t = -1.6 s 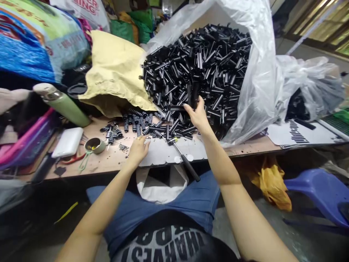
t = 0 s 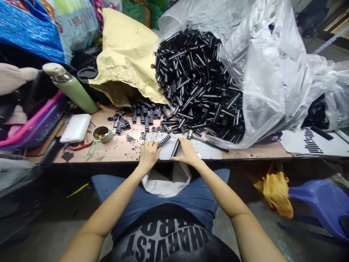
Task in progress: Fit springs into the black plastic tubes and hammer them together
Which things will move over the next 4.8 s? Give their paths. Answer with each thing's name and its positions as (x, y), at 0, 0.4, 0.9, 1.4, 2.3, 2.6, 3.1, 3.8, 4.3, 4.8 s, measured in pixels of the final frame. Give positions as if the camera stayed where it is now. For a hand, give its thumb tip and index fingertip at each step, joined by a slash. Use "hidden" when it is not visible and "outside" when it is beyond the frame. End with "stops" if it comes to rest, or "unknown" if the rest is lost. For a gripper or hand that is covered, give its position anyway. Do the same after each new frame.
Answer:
small hammer with black grip: (207, 142) (207, 142) (207, 142) (207, 142) (207, 142) (207, 142) (194, 142) (161, 163) (192, 145) (206, 152)
black plastic tube: (176, 148) (177, 148) (170, 148) (169, 147) (169, 145) (172, 144) (171, 145) (160, 148) (179, 159) hidden
black spring insert: (164, 140) (163, 139) (164, 146) (165, 149) hidden hidden hidden hidden hidden hidden
left hand: (161, 147)/(160, 142) (161, 131)/(163, 129) (166, 130)/(170, 132) (169, 130)/(171, 139) (170, 139)/(172, 138) (169, 149)/(173, 144) (166, 149)/(172, 144) (174, 154)/(174, 144) (175, 158)/(179, 150) (144, 128)/(147, 126)
right hand: (170, 158)/(176, 136) (171, 160)/(178, 137) (167, 166)/(172, 132) (164, 161)/(168, 133) (163, 157)/(169, 134) (183, 148)/(186, 137) (195, 146)/(194, 149) (167, 159)/(171, 161) (194, 147)/(199, 150) (174, 140)/(176, 141)

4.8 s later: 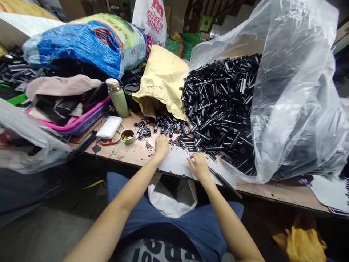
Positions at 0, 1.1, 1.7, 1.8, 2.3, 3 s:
black plastic tube: hidden hidden hidden hidden (188, 137) (177, 157)
left hand: (163, 140)/(165, 139) (174, 149)/(176, 145) (178, 155)/(180, 149) (177, 154)/(178, 147) (169, 145)/(169, 143) (181, 151)/(177, 152)
right hand: (189, 159)/(190, 160) (179, 144)/(177, 146) (180, 151)/(178, 151) (180, 152)/(177, 149) (187, 140)/(185, 139) (174, 169)/(181, 141)

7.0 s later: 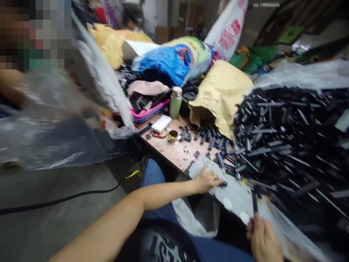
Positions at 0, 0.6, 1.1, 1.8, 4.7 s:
small hammer with black grip: (255, 207) (246, 205) (242, 201) hidden (258, 220)
black plastic tube: (221, 183) (213, 183) (224, 188) hidden hidden
left hand: (213, 184)/(222, 182) (221, 200)/(223, 184) (218, 193)/(223, 190) (219, 144)/(217, 136) (202, 165)/(197, 163)
right hand: (253, 213)/(249, 224) (249, 215)/(241, 220) (245, 211)/(246, 218) (230, 157)/(228, 156) unknown

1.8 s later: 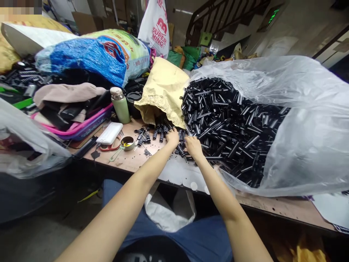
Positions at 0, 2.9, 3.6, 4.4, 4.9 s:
black spring insert: hidden (154, 162) (150, 162) (160, 158) (166, 165)
black plastic tube: hidden hidden hidden (171, 171) (185, 165)
left hand: (177, 135)/(174, 128) (162, 161)/(159, 161) (159, 162)/(155, 163) (172, 161)/(165, 162) (172, 161)/(173, 158)

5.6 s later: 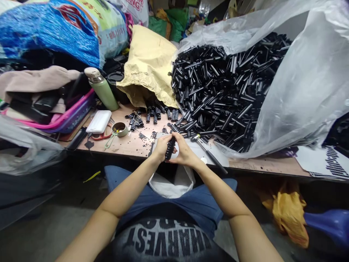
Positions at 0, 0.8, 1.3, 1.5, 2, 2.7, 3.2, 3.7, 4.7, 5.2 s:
small hammer with black grip: (210, 154) (205, 149) (199, 151) (178, 159) (209, 148) (206, 154) stops
black plastic tube: (172, 147) (182, 150) (175, 151) (175, 153) (179, 179) hidden hidden hidden hidden hidden
black spring insert: hidden hidden hidden hidden hidden (163, 129) (165, 141) (159, 141) (157, 137) (161, 136)
left hand: (175, 133)/(175, 138) (178, 153)/(182, 148) (186, 160)/(185, 147) (184, 160)/(185, 148) (178, 139)/(177, 133) (168, 129)/(167, 125) (169, 140)/(169, 136) (163, 140)/(163, 133) (159, 136)/(160, 132) (164, 136)/(164, 129)
right hand: (168, 160)/(171, 132) (207, 154)/(208, 155) (200, 159)/(196, 163) (182, 164)/(182, 167) (209, 152)/(211, 154) (171, 140)/(169, 142) (171, 130)/(170, 132) (164, 134)/(164, 135) (162, 134)/(158, 129) (168, 137)/(162, 132)

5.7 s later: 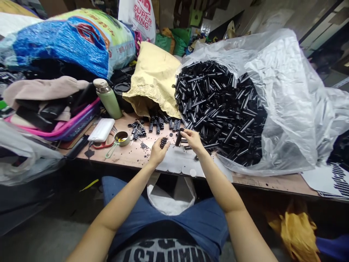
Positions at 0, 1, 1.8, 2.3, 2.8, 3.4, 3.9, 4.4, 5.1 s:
small hammer with black grip: (211, 171) (211, 171) (211, 171) (211, 171) (199, 169) (200, 172) (179, 169) (209, 161) (214, 159)
black spring insert: (165, 151) (170, 158) hidden hidden hidden hidden hidden hidden hidden
black plastic tube: (178, 138) (174, 155) (183, 157) (185, 159) (182, 158) (181, 160) (176, 162) hidden hidden
right hand: (180, 133)/(177, 134) (170, 172)/(174, 141) (178, 161)/(181, 148) unknown

